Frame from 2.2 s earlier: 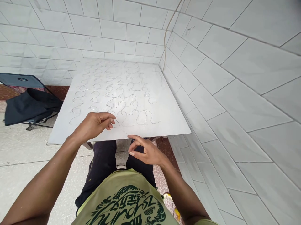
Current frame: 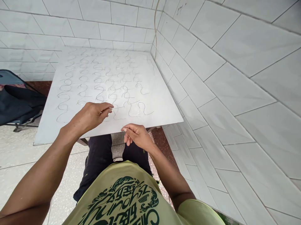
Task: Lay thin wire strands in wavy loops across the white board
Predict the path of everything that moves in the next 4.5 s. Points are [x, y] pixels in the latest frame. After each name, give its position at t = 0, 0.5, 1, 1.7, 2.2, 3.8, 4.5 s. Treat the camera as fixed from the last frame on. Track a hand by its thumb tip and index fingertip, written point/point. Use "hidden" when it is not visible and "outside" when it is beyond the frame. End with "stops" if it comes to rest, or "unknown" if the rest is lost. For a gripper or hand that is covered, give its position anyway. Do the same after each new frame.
thin wire strand: [119, 120] [119, 114] [125, 117] [131, 117] [141, 112] [157, 65] [157, 73]
left hand: [111, 111]/[114, 109] [101, 99]/[104, 96] [113, 112]/[118, 106] [117, 117]/[123, 109] [114, 120]/[112, 106] unknown
right hand: [123, 129]/[121, 133] [133, 125]/[131, 127] [132, 127]/[129, 130] [128, 118]/[127, 122] [139, 113]/[137, 116] [159, 70]/[158, 72] [144, 92]/[142, 93]

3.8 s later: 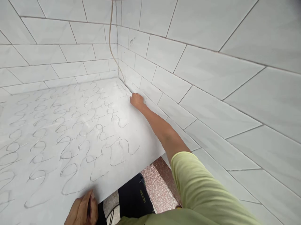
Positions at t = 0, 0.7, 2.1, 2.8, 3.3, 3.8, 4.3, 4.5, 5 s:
thin wire strand: [129, 96] [131, 104] stops
thin wire strand: [118, 119] [119, 122] [123, 123] [106, 170] [101, 179] [102, 182] [103, 176] stops
right hand: [132, 98]/[132, 98] [123, 127]/[122, 127] [126, 127]/[126, 124] [110, 173]/[108, 172] [111, 189]/[105, 182] [110, 183]/[101, 182] [108, 180]/[111, 186] [110, 177]/[112, 177] [107, 187]/[108, 183]

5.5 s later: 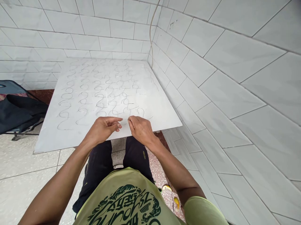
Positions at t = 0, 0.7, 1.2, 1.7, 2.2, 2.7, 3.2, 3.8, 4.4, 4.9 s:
thin wire strand: [126, 121] [126, 118] [125, 120] [124, 123] [124, 125] [123, 124] [124, 126] [125, 127] [127, 129] [125, 130]
left hand: [121, 125]/[123, 121] [114, 118]/[117, 115] [126, 121]/[125, 125] [118, 122]/[119, 123] [114, 122]/[116, 121] [111, 122]/[113, 121] [109, 121]/[113, 120] [119, 124]/[121, 124] [121, 126]/[123, 128] [115, 119]/[115, 120]
right hand: [130, 121]/[130, 123] [132, 118]/[131, 121] [127, 122]/[126, 121] [130, 132]/[128, 133] [131, 129]/[131, 131] [130, 131]/[127, 130] [131, 134]/[128, 134] [128, 133]/[128, 125] [126, 130]/[121, 125] [125, 139]/[124, 141]

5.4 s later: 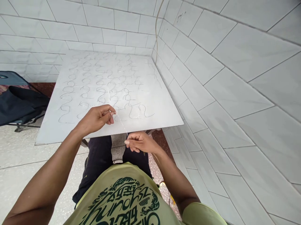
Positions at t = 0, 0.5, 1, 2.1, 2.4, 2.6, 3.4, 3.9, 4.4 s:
thin wire strand: [123, 126] [124, 124] [125, 124] [126, 115] [136, 117] [135, 117] [160, 95] [162, 81] [162, 84]
left hand: [115, 114]/[115, 116] [115, 112]/[115, 114] [111, 113]/[115, 113] [103, 101]/[109, 103] [123, 110]/[120, 97] [123, 111]/[126, 103] [121, 121]/[125, 109] [117, 129]/[123, 119] [117, 129]/[122, 120]
right hand: [125, 143]/[127, 147] [125, 140]/[126, 144] [136, 126]/[130, 126] [140, 124]/[136, 125] [144, 123]/[139, 125] [141, 124]/[136, 127] [161, 95]/[158, 97] [163, 84]/[163, 85] [163, 87]/[163, 90]

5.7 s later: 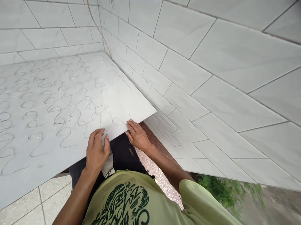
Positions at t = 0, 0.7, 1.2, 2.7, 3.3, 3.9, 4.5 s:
thin wire strand: [114, 121] [111, 119] [115, 124] [106, 133] [105, 142] [102, 146] [101, 138]
left hand: [107, 138]/[105, 129] [114, 125]/[116, 125] [111, 127]/[112, 125] [100, 143]/[104, 135] [98, 155]/[101, 143] [95, 148]/[97, 147] [85, 148]/[90, 142]
right hand: [126, 134]/[124, 124] [133, 133]/[128, 126] [125, 121]/[121, 123] [108, 133]/[110, 138] [107, 136]/[107, 141] [107, 145]/[107, 149] [113, 131]/[108, 131]

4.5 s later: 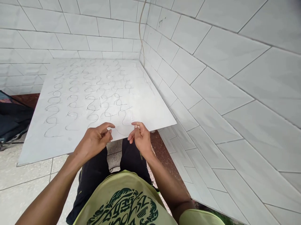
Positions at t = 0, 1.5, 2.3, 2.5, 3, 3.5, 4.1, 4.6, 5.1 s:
thin wire strand: [124, 129] [115, 134] [115, 133] [115, 134] [117, 132] [120, 133] [121, 134] [123, 137] [125, 135]
left hand: [112, 133]/[115, 130] [111, 135]/[116, 133] [109, 133]/[112, 131] [109, 132]/[112, 130] [110, 126]/[114, 123] [112, 126]/[115, 124] [113, 125]/[115, 124] [110, 130]/[114, 125] [112, 127]/[113, 128]
right hand: [135, 127]/[131, 125] [117, 139]/[118, 136] [122, 139]/[118, 134] [122, 139]/[117, 135] [124, 138]/[120, 136] [127, 141]/[124, 140] [129, 144]/[126, 145] [131, 145]/[128, 148] [135, 146]/[132, 145]

